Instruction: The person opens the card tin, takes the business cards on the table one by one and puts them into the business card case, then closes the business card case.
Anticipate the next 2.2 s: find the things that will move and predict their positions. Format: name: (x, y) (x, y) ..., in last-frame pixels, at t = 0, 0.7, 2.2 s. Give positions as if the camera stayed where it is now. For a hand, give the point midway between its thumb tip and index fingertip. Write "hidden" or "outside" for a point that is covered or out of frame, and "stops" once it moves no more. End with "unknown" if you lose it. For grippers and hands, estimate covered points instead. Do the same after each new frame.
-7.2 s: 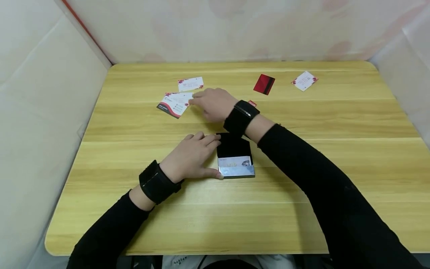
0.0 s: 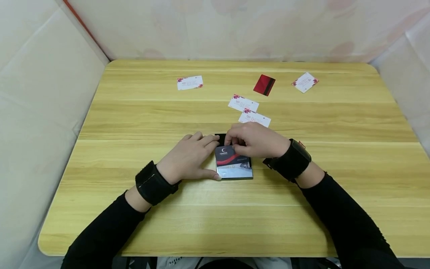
business card with dark side and red swoosh: (232, 155) (232, 161) (232, 163)
right hand: (234, 148) (234, 156) (232, 163)

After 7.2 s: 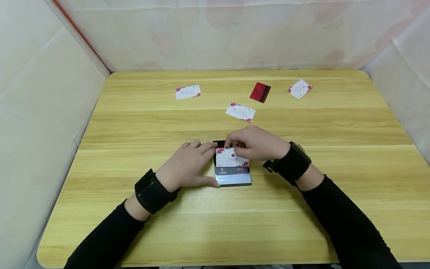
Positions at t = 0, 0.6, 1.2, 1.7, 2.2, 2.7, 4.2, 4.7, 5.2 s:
white business card with pink flowers: (232, 158) (232, 159) (232, 163) (231, 165) (231, 166) (232, 168) stops
right hand: (234, 150) (233, 151) (232, 155) (232, 157) (232, 160) (232, 161) (232, 168) stops

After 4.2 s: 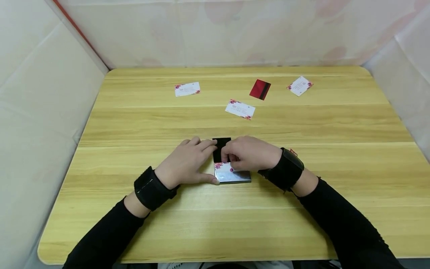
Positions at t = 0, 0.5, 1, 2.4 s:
white business card with pink flowers: (240, 109) (240, 109) (240, 109) (241, 128)
right hand: (231, 165) (230, 166) (229, 166) (247, 136)

